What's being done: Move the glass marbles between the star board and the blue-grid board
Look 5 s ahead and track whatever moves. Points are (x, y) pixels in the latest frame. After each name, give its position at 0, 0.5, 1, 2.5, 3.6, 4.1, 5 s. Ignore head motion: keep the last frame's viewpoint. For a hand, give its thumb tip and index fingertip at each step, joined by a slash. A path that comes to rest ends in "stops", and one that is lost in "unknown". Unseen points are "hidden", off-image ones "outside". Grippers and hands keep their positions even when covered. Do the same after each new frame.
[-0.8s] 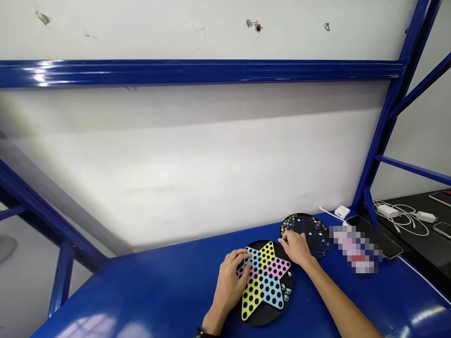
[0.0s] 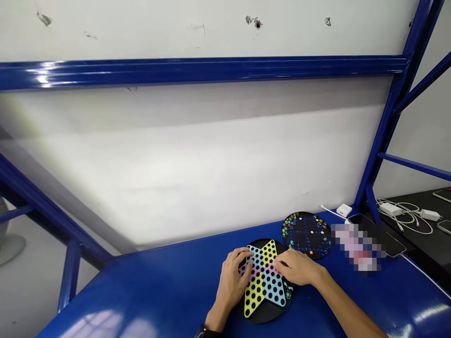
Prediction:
clear glass marble with blue swirl: hidden hidden hidden hidden (295, 225) (292, 224) (277, 242)
right hand: (275, 262)/(288, 272) (279, 249)/(285, 266) (296, 246)/(295, 244) (297, 230)/(295, 219) (296, 226)/(295, 226) (291, 222)/(294, 231) (277, 243)/(276, 245)

